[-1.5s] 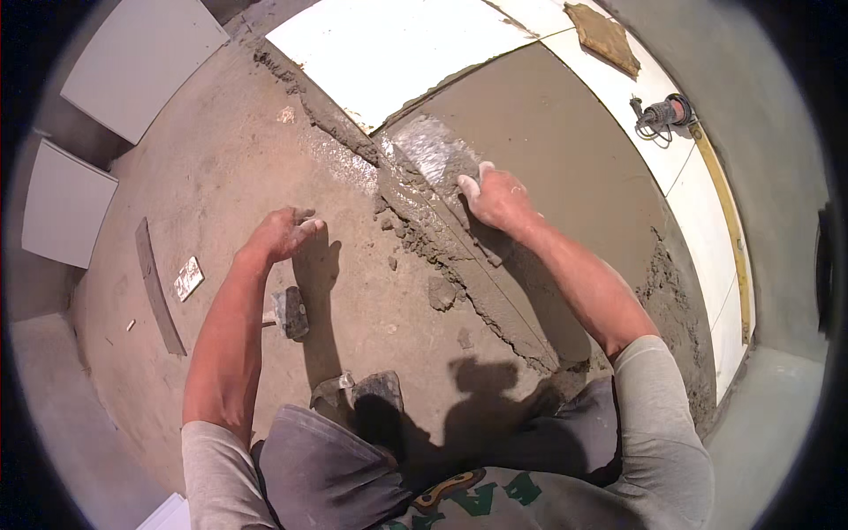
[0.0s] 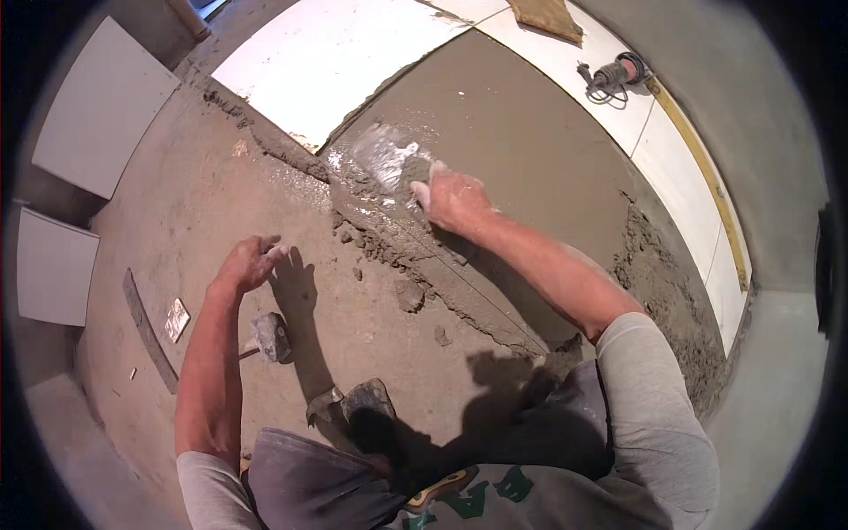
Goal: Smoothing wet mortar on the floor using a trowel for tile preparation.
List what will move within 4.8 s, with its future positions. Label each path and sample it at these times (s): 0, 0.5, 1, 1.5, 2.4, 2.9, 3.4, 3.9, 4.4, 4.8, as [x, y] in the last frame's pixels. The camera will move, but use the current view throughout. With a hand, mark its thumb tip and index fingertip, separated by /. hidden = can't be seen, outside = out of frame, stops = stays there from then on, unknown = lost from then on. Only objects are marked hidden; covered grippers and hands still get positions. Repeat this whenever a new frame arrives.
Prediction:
rectangular steel mortar trowel: [413, 188] [602, 217] [656, 356] [663, 349] [611, 239] [546, 148] [447, 122] [430, 144] [398, 181] [404, 190]
left hand: [282, 250]/[272, 240] [282, 244]/[272, 232] [310, 236]/[295, 220] [325, 241]/[303, 250] [307, 245]/[296, 231] [297, 252]/[266, 223] [321, 265]/[270, 230] [318, 264]/[274, 235] [322, 262]/[282, 242] [321, 269]/[285, 247]
right hand: [418, 185]/[442, 183] [614, 196]/[630, 203] [655, 342]/[670, 345] [658, 354]/[669, 358] [643, 398]/[641, 396] [576, 153]/[575, 138] [475, 115]/[479, 108] [456, 136]/[465, 123] [418, 178]/[433, 166] [435, 201]/[448, 188]

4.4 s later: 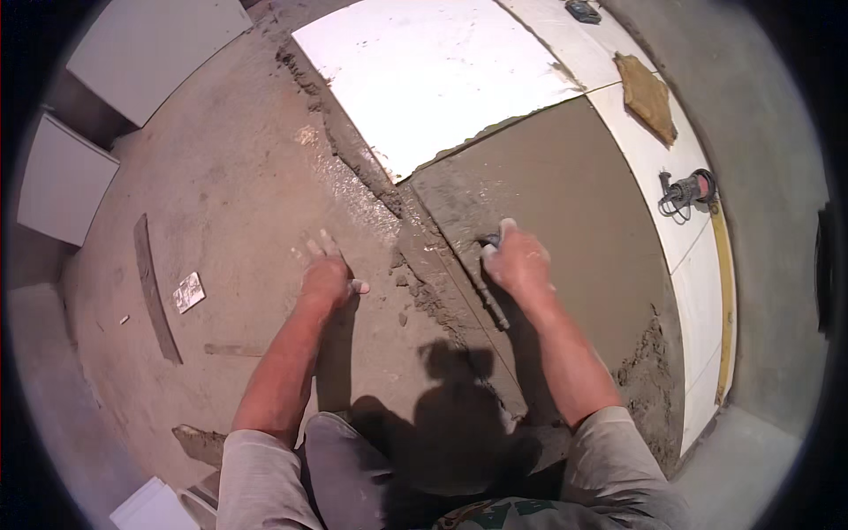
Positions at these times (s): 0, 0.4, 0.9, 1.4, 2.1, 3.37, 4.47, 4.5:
rectangular steel mortar trowel: [470, 242] [481, 261] [439, 417] [452, 444] stops
left hand: [363, 288]/[325, 252] [359, 292]/[325, 255] [324, 278]/[309, 265] [295, 470]/[273, 447] [94, 474]/[110, 471] [86, 82]/[76, 104] unknown
right hand: [491, 248]/[507, 238] [503, 282]/[516, 271] [440, 431]/[452, 425] [542, 520]/[556, 500] [701, 500]/[706, 459] [241, 514]/[266, 526] [218, 255]/[263, 316] [213, 246]/[256, 304]

